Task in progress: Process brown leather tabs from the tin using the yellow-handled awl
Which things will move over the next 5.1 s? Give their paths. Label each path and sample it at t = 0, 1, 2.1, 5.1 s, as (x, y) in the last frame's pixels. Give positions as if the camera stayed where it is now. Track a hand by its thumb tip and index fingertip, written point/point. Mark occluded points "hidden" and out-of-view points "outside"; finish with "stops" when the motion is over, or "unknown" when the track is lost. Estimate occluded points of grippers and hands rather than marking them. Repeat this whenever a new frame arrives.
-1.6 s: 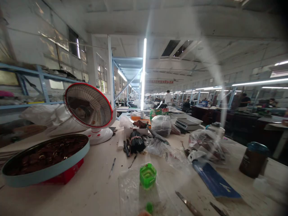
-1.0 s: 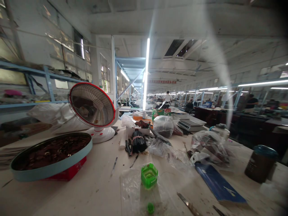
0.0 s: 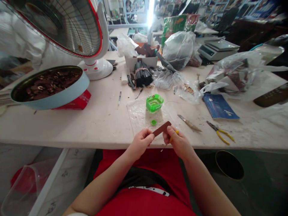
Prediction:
yellow-handled awl: (173, 137) (163, 115) (182, 131) hidden
brown leather tab: (162, 129) (146, 120) (154, 124) (122, 123)
left hand: (154, 136)/(151, 139) (140, 120)/(138, 123) (146, 130)/(144, 133) (20, 83)/(16, 85)
right hand: (169, 127)/(166, 134) (161, 109)/(158, 116) (187, 121)/(179, 129) unknown

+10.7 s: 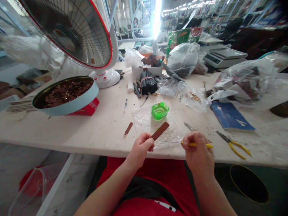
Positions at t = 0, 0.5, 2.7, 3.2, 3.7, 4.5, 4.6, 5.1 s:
yellow-handled awl: (191, 145) (170, 144) hidden (154, 133) (165, 139) (179, 147) (178, 147) (180, 148)
brown leather tab: (160, 131) (163, 133) (128, 129) stops
brown leather tab: hidden hidden hidden (111, 111) (174, 120) (178, 130) (178, 132) (179, 135)
right hand: (196, 134)/(186, 139) (159, 138)/(161, 143) unknown

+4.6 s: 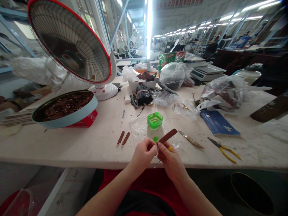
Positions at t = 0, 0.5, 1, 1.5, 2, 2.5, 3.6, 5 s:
yellow-handled awl: (168, 150) (170, 150) (168, 153) (171, 154) (166, 154) (166, 146) (172, 137) (162, 156)
brown leather tab: (167, 137) (168, 139) (167, 144) (170, 146) (165, 145) (158, 139) (153, 133) (146, 142)
left hand: (156, 146)/(154, 149) (158, 150)/(158, 152) (160, 155)/(153, 152) (158, 151)/(154, 151) (155, 151)/(154, 155) (151, 146)/(150, 149) (150, 140)/(149, 143) (138, 150)/(137, 151)
right hand: (159, 144)/(159, 145) (160, 145)/(162, 148) (157, 148)/(157, 150) (159, 148)/(159, 151) (156, 148)/(155, 151) (160, 139)/(160, 146) (181, 128)/(171, 133) (154, 151)/(156, 154)

